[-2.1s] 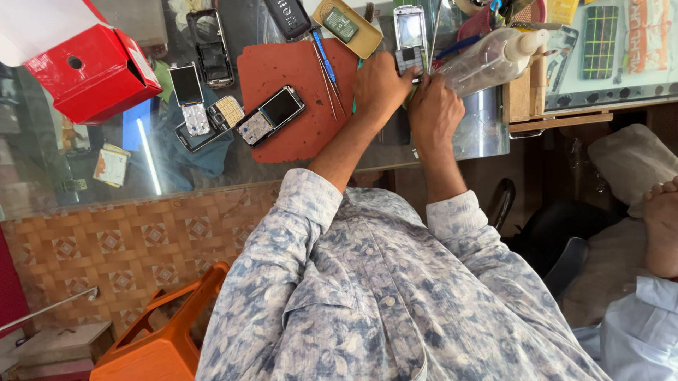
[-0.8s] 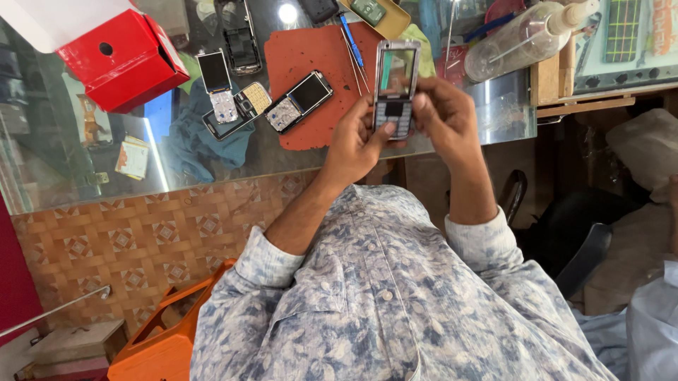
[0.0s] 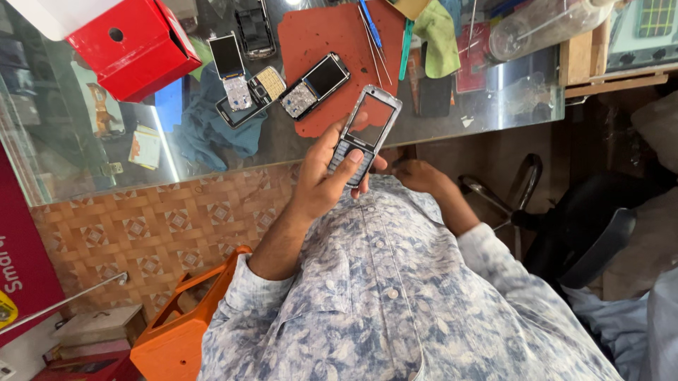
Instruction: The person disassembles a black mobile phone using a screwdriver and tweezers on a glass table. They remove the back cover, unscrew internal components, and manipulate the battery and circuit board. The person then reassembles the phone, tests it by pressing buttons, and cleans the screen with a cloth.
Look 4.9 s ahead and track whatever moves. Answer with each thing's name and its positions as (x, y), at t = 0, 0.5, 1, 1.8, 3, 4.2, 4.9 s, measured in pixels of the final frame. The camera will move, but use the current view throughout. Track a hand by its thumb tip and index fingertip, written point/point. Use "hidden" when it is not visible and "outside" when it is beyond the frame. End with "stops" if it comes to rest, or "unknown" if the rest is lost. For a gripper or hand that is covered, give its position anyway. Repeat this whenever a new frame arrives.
phone front cover with keypad: (363, 137) (362, 161) (378, 179) (383, 167) (380, 176) stops
left hand: (357, 151)/(363, 113) (359, 173)/(370, 141) (369, 188)/(386, 160) (375, 177)/(385, 151) (372, 183)/(387, 156) (368, 183)/(385, 160) (367, 183)/(380, 163)
right hand: (394, 176)/(395, 174) (421, 174)/(417, 168) (395, 166)/(403, 159) (394, 176)/(398, 149) (392, 166)/(403, 159) (388, 165)/(402, 160) (392, 168)/(405, 163)

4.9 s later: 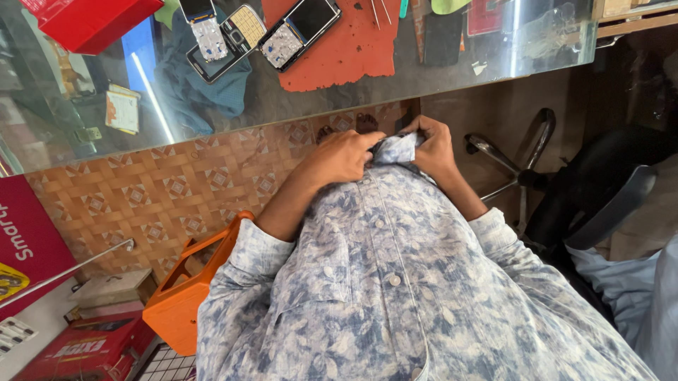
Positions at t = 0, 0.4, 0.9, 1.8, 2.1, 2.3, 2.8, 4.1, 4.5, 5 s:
phone front cover with keypad: (378, 149) (376, 142) (374, 150) (249, 67) outside outside outside stops
black phone body with screen: (299, 32) (299, 32) (299, 32) (299, 32) (299, 32) (299, 32) (299, 32) (370, 125) stops
left hand: (365, 160)/(379, 137) (367, 151)/(385, 133) (365, 162)/(380, 134) (269, 83)/(263, 54) (280, 5)/outside (295, 9)/outside (334, 81)/(297, 11) (357, 152)/(379, 125) stops
right hand: (393, 143)/(407, 136) (388, 153)/(399, 127) (390, 142)/(403, 138) (401, 138)/(411, 131) (397, 137)/(405, 132) (398, 136)/(402, 132) (395, 134)/(399, 124) (378, 140)/(388, 125) (377, 146)/(387, 128) (383, 149)/(388, 130)

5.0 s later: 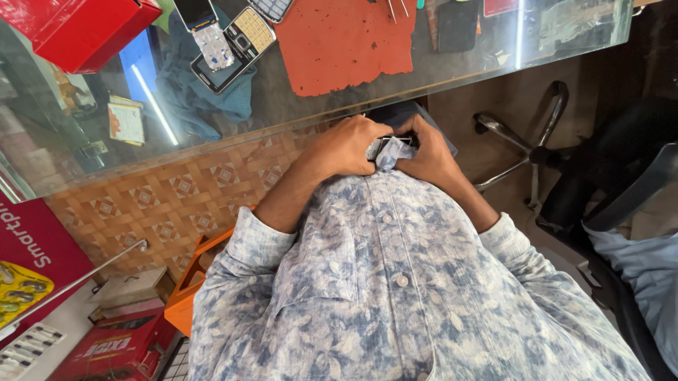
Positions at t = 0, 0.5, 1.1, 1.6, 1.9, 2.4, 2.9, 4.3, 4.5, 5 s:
black phone body with screen: (381, 148) (383, 148) (385, 148) (383, 150) (382, 149) (383, 148) (379, 150) (385, 148) (383, 158) (267, 114)
left hand: (372, 165)/(392, 136) (369, 165)/(393, 135) (373, 165)/(393, 131) (374, 165)/(395, 131) (375, 165)/(396, 129) (376, 167)/(396, 137) (375, 166)/(396, 137) (373, 163)/(393, 129) (374, 172)/(395, 135) (304, 142)/(274, 73)
right hand: (397, 155)/(402, 135) (405, 151)/(403, 135) (409, 153)/(401, 130) (411, 152)/(405, 133) (407, 147)/(410, 133) (399, 148)/(411, 131) (401, 146)/(410, 132) (410, 151)/(402, 129) (415, 145)/(402, 135) (452, 120)/(455, 93)

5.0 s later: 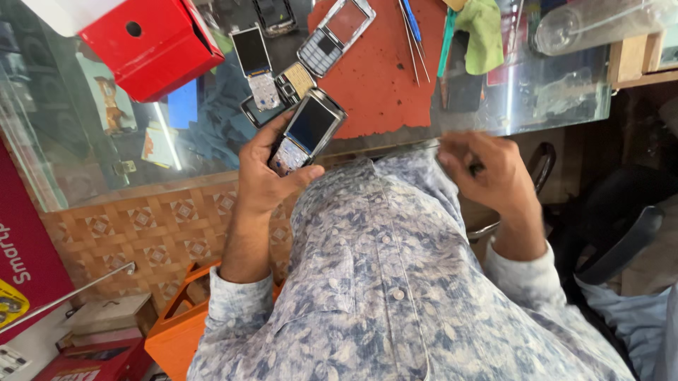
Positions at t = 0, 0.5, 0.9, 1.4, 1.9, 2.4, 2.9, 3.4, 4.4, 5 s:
phone front cover with keypad: (336, 35) (334, 48) (371, 86) (406, 59) (412, 54) (412, 41) (406, 48) (403, 51) (396, 94) (418, 112)
black phone body with screen: (306, 133) (282, 114) (289, 102) (347, 83) (362, 83) (365, 71) (358, 70) (364, 65) (393, 96) (415, 117)
left hand: (319, 169)/(299, 112) (265, 139)/(273, 97) (276, 110)/(282, 73) (364, 93)/(333, 54) (378, 91)/(354, 57) (380, 82)/(344, 44) (360, 64)/(339, 37) (326, 55)/(358, 26) (353, 73)/(404, 60) (411, 127)/(415, 96)
right hand: (445, 159)/(447, 137) (335, 80)/(298, 47) (382, 106)/(363, 103) (415, 91)/(415, 80) (392, 97)/(428, 54) (393, 94)/(435, 48) (417, 68)/(416, 63) (432, 82)/(415, 78) (383, 160)/(412, 43) (435, 121)/(435, 84)

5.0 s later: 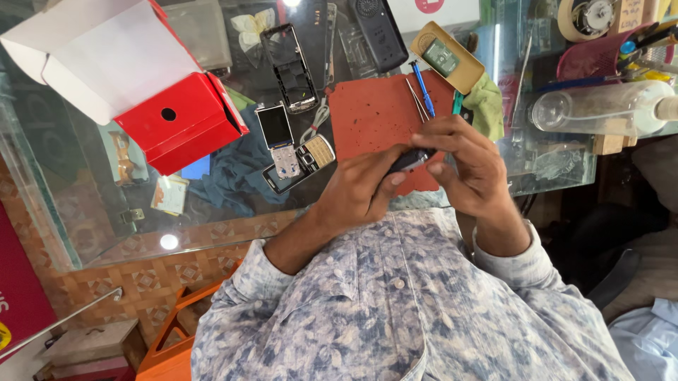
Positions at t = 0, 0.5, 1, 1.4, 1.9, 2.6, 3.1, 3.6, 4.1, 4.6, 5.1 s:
phone front cover with keypad: (408, 161) (382, 184) (393, 174) (387, 168) (390, 145) (361, 151) (369, 147) (369, 147) (369, 147) (369, 147) hidden
black phone body with screen: (406, 164) (384, 187) (393, 177) (388, 172) (390, 141) (361, 147) (369, 142) stops
blue screwdriver: (422, 88) (422, 88) (422, 88) (422, 88) (422, 88) (422, 88) (415, 86) (413, 90) (511, 77) (470, 108) (407, 150)
metal tweezers: (417, 103) (417, 103) (417, 103) (417, 103) (417, 103) (417, 103) (417, 103) (414, 89) (420, 96) stops
left hand: (402, 173)/(405, 146) (377, 150)/(403, 176) (396, 192)/(401, 162) (373, 184)/(384, 163) (360, 167)/(368, 142) (369, 164)/(365, 155) (390, 173)/(400, 173) (356, 105)/(358, 94) (362, 105)/(359, 99) (348, 99)/(345, 97) (354, 159)/(330, 142)
right hand: (422, 168)/(422, 137) (418, 198)/(411, 166) (415, 168)/(424, 153) (421, 166)/(432, 149) (425, 138)/(425, 121) (430, 103)/(419, 94) (421, 106)/(434, 95) (431, 104)/(437, 97) (500, 104)/(492, 96) (443, 119)/(520, 83) (393, 156)/(439, 147)

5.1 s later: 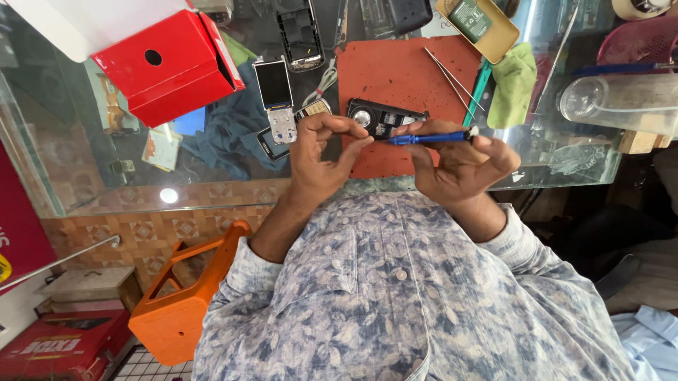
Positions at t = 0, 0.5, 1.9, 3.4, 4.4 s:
blue screwdriver: (426, 139) (407, 145) (407, 106) (400, 108) (379, 98)
left hand: (364, 141)/(341, 120) (370, 145)/(345, 126) (385, 148)/(371, 92) (389, 146)/(365, 101) (376, 146)/(333, 103)
right hand: (411, 144)/(469, 142) (395, 150)/(440, 153) (390, 117)/(426, 107) (396, 108)/(420, 111) (380, 105)/(405, 92)

